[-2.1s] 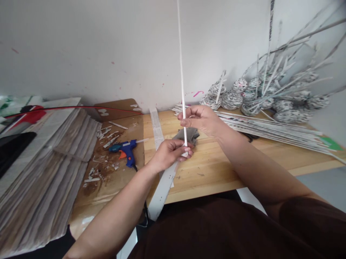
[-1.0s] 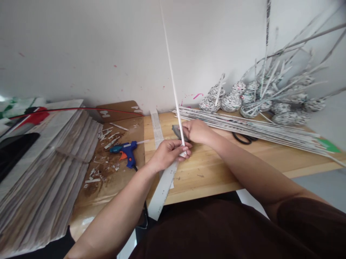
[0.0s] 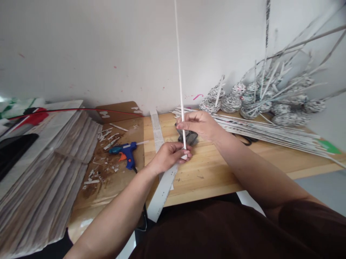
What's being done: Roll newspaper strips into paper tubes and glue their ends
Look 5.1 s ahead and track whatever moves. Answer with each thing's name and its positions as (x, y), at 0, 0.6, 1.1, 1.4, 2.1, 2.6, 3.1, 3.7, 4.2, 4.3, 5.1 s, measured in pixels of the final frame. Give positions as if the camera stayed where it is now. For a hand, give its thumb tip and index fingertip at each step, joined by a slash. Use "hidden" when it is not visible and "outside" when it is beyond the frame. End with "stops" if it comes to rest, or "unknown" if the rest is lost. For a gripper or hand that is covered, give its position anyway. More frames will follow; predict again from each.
long white rolled paper tube: (181, 79) (177, 79) (173, 82) (178, 85) (181, 87) (192, 84) (192, 84) (191, 86) (193, 81) (194, 81) (209, 84)
left hand: (192, 151)/(193, 151) (192, 151)/(194, 151) (194, 158)/(194, 150) (193, 156)/(192, 149) (192, 154)/(194, 154) (192, 153)/(194, 154) (192, 154)/(194, 154) stops
right hand: (177, 125)/(176, 127) (179, 127)/(175, 131) (177, 124)/(175, 131) (178, 123)/(178, 130) (180, 127)/(182, 131) (182, 127)/(181, 127) (185, 125)/(181, 127) (183, 127)/(181, 129) (185, 128)/(183, 128) (185, 130)/(183, 130) (190, 133)/(191, 128)

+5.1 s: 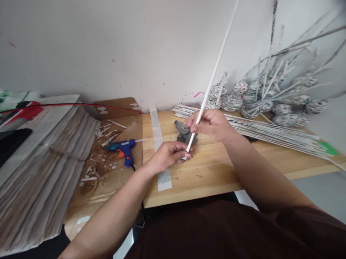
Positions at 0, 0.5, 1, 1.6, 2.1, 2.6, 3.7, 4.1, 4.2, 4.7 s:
long white rolled paper tube: (212, 81) (211, 80) (238, 66) (266, 149) (227, 162) (198, 180) (182, 181) (181, 186) (175, 182) (171, 182)
left hand: (192, 155)/(193, 152) (190, 152)/(192, 150) (186, 145)/(185, 143) (176, 152)/(171, 149) (135, 151)/(137, 153) (114, 160)/(117, 161) (118, 166)/(119, 164) (123, 166)/(124, 166) (122, 166)/(123, 166) (128, 167)/(129, 168)
right hand: (190, 131)/(191, 127) (189, 136)/(186, 132) (189, 131)/(188, 129) (204, 156)/(206, 155) (177, 188)/(171, 188) (201, 175)/(203, 184) (185, 182)/(188, 188) (177, 190)/(182, 193) (175, 187)/(180, 189) (166, 189)/(172, 190)

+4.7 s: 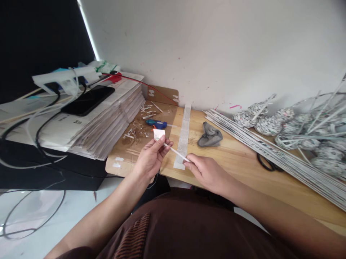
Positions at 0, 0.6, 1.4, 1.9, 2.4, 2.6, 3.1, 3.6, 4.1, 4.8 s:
long white rolled paper tube: (190, 162) (205, 169) (213, 167) (211, 167) (211, 167) (210, 169) (206, 172) (202, 169) stops
left hand: (163, 138)/(164, 139) (152, 137)/(153, 136) (149, 137)/(151, 137) (155, 141)/(157, 141) (158, 141)/(160, 141) (160, 142)/(161, 143) (161, 142)/(160, 144) (156, 139)/(157, 140) (149, 137)/(152, 137) (152, 141)/(155, 141)
right hand: (186, 165)/(188, 169) (209, 173)/(208, 175) (224, 176)/(218, 175) (189, 160)/(189, 163) (183, 159)/(186, 159) (182, 158)/(185, 165) (182, 159)/(184, 168) (203, 167)/(201, 178) (208, 172)/(208, 175) (203, 169)/(200, 174)

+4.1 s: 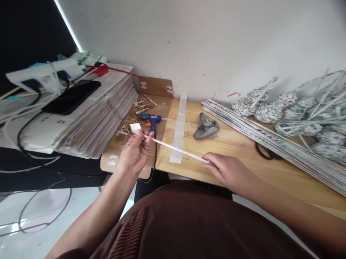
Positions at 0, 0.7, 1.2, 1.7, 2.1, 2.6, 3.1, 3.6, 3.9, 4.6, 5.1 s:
long white rolled paper tube: (200, 159) (199, 161) (187, 158) (192, 166) (184, 156) (186, 157) (186, 160) (185, 157) (185, 157) (186, 159) (196, 168)
left hand: (141, 132)/(143, 132) (145, 137)/(147, 136) (153, 138)/(154, 139) (153, 139)/(153, 141) (152, 139)/(153, 139) (150, 140)/(152, 138) (154, 142)/(152, 141) (150, 140)/(152, 140) (154, 143)/(153, 143) (152, 142)/(151, 141) (149, 138)/(149, 139)
right hand: (203, 165)/(204, 167) (198, 162)/(195, 166) (184, 159)/(185, 159) (177, 155)/(180, 167) (181, 156)/(184, 162) (181, 156)/(182, 165) (180, 158)/(182, 166) (182, 157)/(186, 164) (182, 156)/(184, 165) (177, 157)/(180, 163) (166, 151)/(169, 163)

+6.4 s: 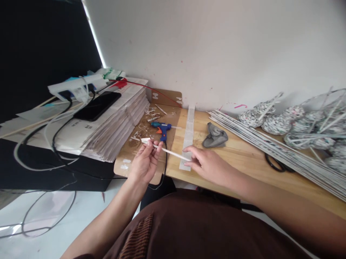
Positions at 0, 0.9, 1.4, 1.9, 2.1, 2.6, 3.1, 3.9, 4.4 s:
long white rolled paper tube: (194, 163) (206, 175) (208, 172) (211, 162) (214, 165) (212, 165) (207, 164) (206, 159) (209, 162)
left hand: (152, 142)/(152, 142) (158, 143)/(159, 142) (154, 143)/(156, 141) (152, 143)/(154, 143) (156, 144)/(159, 144) (155, 145)/(157, 145) (150, 142)/(152, 142) (151, 144)/(153, 144) (156, 144)/(158, 145)
right hand: (183, 162)/(182, 155) (173, 152)/(174, 166) (182, 158)/(182, 169) (197, 162)/(196, 162) (186, 162)/(187, 157) (182, 159)/(185, 162) (201, 157)/(201, 168) (201, 160)/(200, 162) (191, 161)/(192, 160)

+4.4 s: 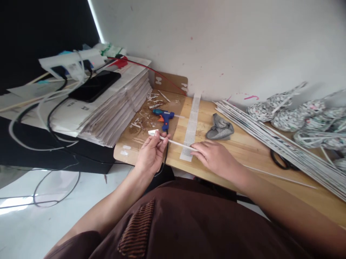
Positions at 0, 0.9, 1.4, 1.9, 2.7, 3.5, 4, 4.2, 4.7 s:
long white rolled paper tube: (212, 155) (203, 156) (196, 155) (187, 154) (189, 157) (187, 151) (186, 153) (185, 155) (188, 166)
blue hot glue gun: (165, 117) (165, 117) (165, 117) (165, 117) (165, 117) (171, 112) (182, 106) (184, 106) (190, 119)
left hand: (158, 133)/(160, 133) (148, 135)/(151, 133) (148, 137)/(149, 135) (142, 141)/(144, 142) (143, 141)/(144, 140) (142, 134)/(143, 135) (138, 128)/(138, 129) (136, 126)/(136, 126) (150, 134)/(150, 131)
right hand: (193, 153)/(194, 152) (169, 147)/(162, 138) (161, 143)/(146, 137) (152, 146)/(145, 141) (153, 142)/(157, 144) (171, 122)/(171, 120) (176, 113)/(179, 117) (173, 123)/(176, 120) (185, 136)/(183, 135)

